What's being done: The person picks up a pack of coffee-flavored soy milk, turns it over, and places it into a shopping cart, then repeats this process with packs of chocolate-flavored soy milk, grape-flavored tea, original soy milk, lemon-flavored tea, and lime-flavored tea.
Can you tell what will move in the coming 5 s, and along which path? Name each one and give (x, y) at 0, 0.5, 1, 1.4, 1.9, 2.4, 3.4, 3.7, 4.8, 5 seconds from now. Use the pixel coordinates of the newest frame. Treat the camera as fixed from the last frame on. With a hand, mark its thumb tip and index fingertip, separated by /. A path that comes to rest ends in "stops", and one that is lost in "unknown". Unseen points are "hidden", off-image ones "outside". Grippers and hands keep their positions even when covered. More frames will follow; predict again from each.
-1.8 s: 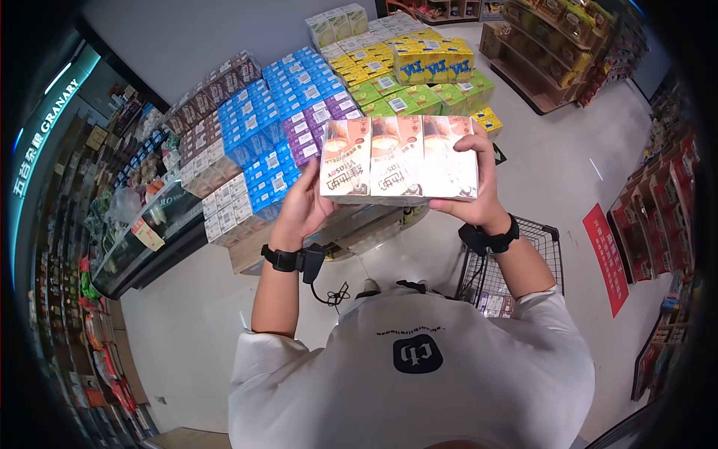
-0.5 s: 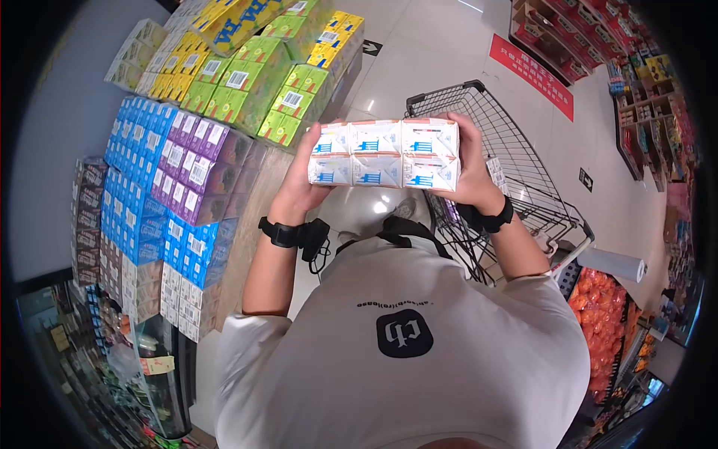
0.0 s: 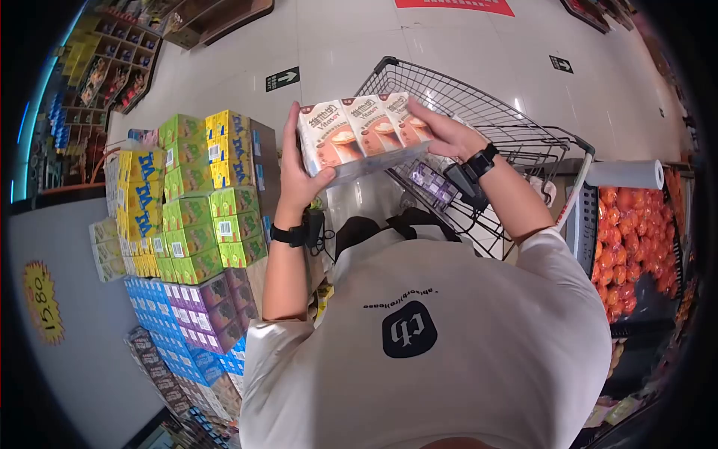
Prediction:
white and beige coffee soy milk pack: (363, 135) (411, 129) (416, 133) (426, 105) (426, 109) (426, 109) hidden hidden hidden hidden
wire shopping cart: (477, 163) (477, 163) (477, 163) (477, 163) (477, 163) (455, 138) (373, 165) (286, 315) stops
left hand: (337, 169)/(295, 105) (401, 115)/(402, 116) (407, 123)/(404, 111) (412, 102)/(416, 86) (414, 115)/(410, 95) (358, 151)/(355, 141) (392, 350)/(394, 350) (333, 366)/(335, 366) (214, 399)/(197, 397) (212, 384)/(191, 382)
right hand: (407, 110)/(386, 117) (433, 129)/(442, 124) (429, 139)/(442, 130) (443, 119)/(454, 106) (423, 138)/(429, 131) (400, 192)/(393, 184) (359, 180)/(355, 167) (241, 250)/(234, 255) (194, 374)/(177, 372) (197, 359)/(176, 362)

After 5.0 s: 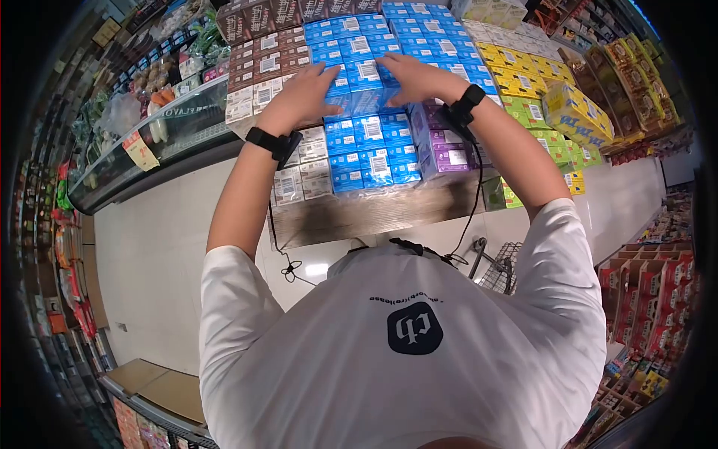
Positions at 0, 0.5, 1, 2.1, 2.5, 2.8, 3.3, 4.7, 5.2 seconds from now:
blue Vitasoy soy milk pack: (363, 83) (365, 83) (367, 90) (370, 158) (393, 166) (418, 211) (461, 216) (441, 242) (477, 214)
left hand: (336, 111)/(336, 70) (336, 102)/(337, 69) (345, 119)/(341, 75) (349, 197)/(325, 147) (355, 238)/(304, 155) (383, 220)/(369, 190) (402, 255)/(385, 199) (439, 314)/(361, 245) (405, 256)/(431, 286)
right hand: (391, 101)/(378, 58) (406, 98)/(380, 57) (409, 100)/(388, 69) (418, 179)/(407, 136) (476, 216)/(508, 114) (479, 233)/(482, 185) (525, 225)/(502, 216) (476, 292)/(508, 213) (561, 235)/(535, 206)

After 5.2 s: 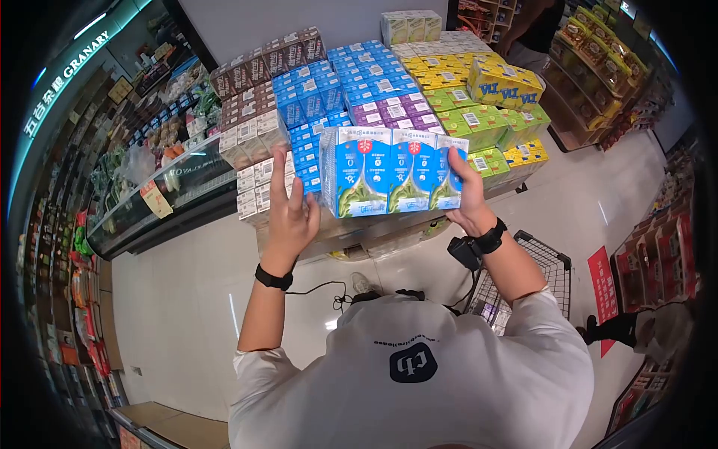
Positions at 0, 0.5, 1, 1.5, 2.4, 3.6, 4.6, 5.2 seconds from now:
blue Vitasoy soy milk pack: (395, 172) (382, 196) (365, 184) (360, 186) (461, 228) (537, 302) (535, 296) (532, 288)
wire shopping cart: (523, 283) (523, 283) (523, 283) (523, 283) (523, 283) (523, 283) (523, 283) (565, 275)
left hand: (316, 193)/(299, 173) (353, 224)/(345, 214) (346, 225)/(298, 171) (286, 222)/(291, 165) (430, 193)/(437, 202) (539, 288)/(547, 286) (535, 287)/(542, 280) (513, 233)/(514, 226)
right hand: (455, 149)/(430, 141) (436, 146)/(405, 159) (396, 216)/(412, 135) (392, 212)/(412, 140) (504, 215)/(483, 214) (542, 316)/(544, 326) (523, 307)/(532, 309) (509, 269)/(516, 261)

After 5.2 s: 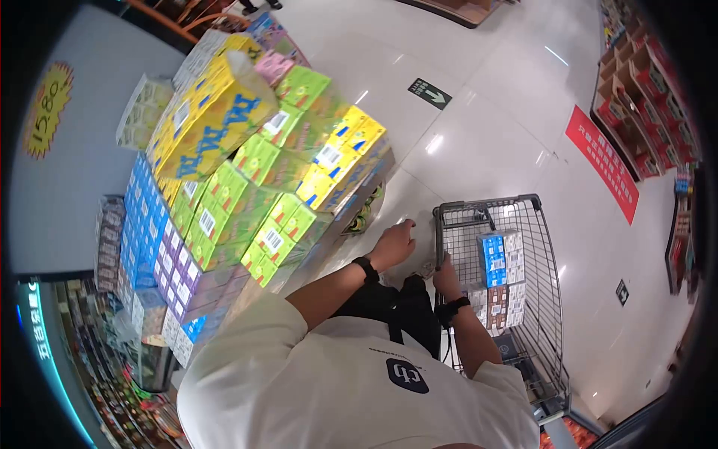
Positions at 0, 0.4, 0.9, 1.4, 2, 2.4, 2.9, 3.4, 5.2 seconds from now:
wire shopping cart: (499, 297) (486, 273) (479, 273) (490, 265) (509, 216) (507, 195) (488, 197) (492, 214) (501, 263)
left hand: (412, 241)/(411, 227) (325, 307)/(328, 300) (322, 354)/(323, 357) (306, 326)/(308, 327) (315, 333)/(316, 334) (325, 340)/(326, 340) (325, 354)/(327, 354) (315, 354)/(319, 357) (302, 354)/(304, 352)
right hand: (438, 271)/(446, 252) (437, 291)/(452, 280) (438, 292)/(444, 297) (451, 276)/(458, 272) (487, 231)/(493, 225) (491, 212)/(495, 209) (473, 223)/(470, 221) (495, 288)/(498, 282) (470, 314)/(484, 314)

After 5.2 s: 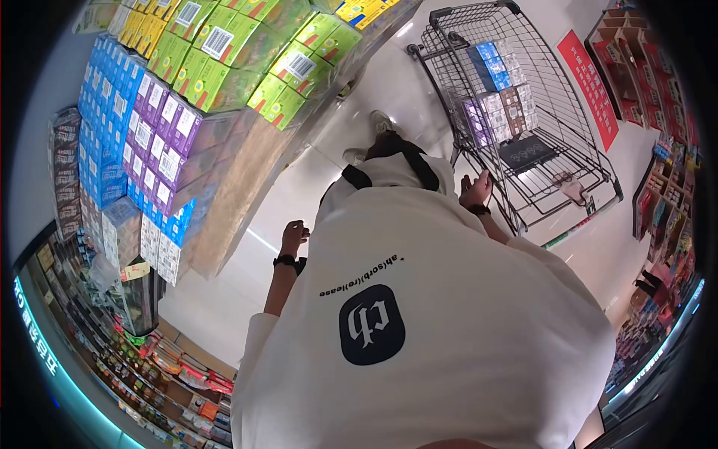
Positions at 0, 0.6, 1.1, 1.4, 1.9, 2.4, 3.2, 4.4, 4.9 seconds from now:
brown chocolate Vitasoy soy milk pack: (65, 131) (65, 131) (65, 131) (65, 131) (65, 131) (65, 131) (67, 139) (56, 223) (145, 253)
wire shopping cart: (514, 121) (514, 114) (505, 100) (496, 80) (501, 112) stops
left hand: (301, 222)/(302, 220) (301, 233)/(301, 231) (305, 238)/(306, 237) (293, 243)/(294, 241) (195, 296)/(191, 291) (79, 288)/(73, 276) (52, 192)/(61, 192) (74, 283)/(55, 280) (125, 309)/(124, 283)
right hand: (478, 169)/(486, 173) (482, 165)/(478, 169) (446, 142)/(444, 150) (429, 103)/(427, 103) (195, 223)/(187, 209) (46, 237)/(40, 205) (55, 136)/(62, 122) (54, 254)/(27, 224) (114, 277)/(115, 260)

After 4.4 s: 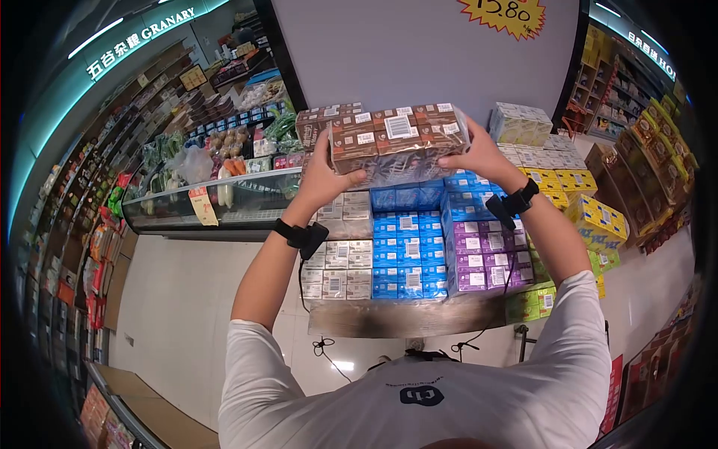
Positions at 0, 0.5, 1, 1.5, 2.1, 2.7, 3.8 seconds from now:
brown chocolate Vitasoy soy milk pack: (398, 143) (388, 268) (413, 286) (444, 318) (451, 318) (453, 347) (544, 340)
left hand: (373, 177)/(336, 128) (329, 257)/(347, 247) (356, 298)/(372, 280) (393, 338)/(404, 316) (387, 351)/(403, 322) (448, 405)/(416, 365) (534, 371)/(533, 319)
right hand: (439, 164)/(442, 111) (428, 256)/(417, 247) (466, 296)/(455, 276) (521, 318)/(503, 298) (516, 334)/(501, 312) (543, 330)/(493, 352) (595, 356)/(584, 343)

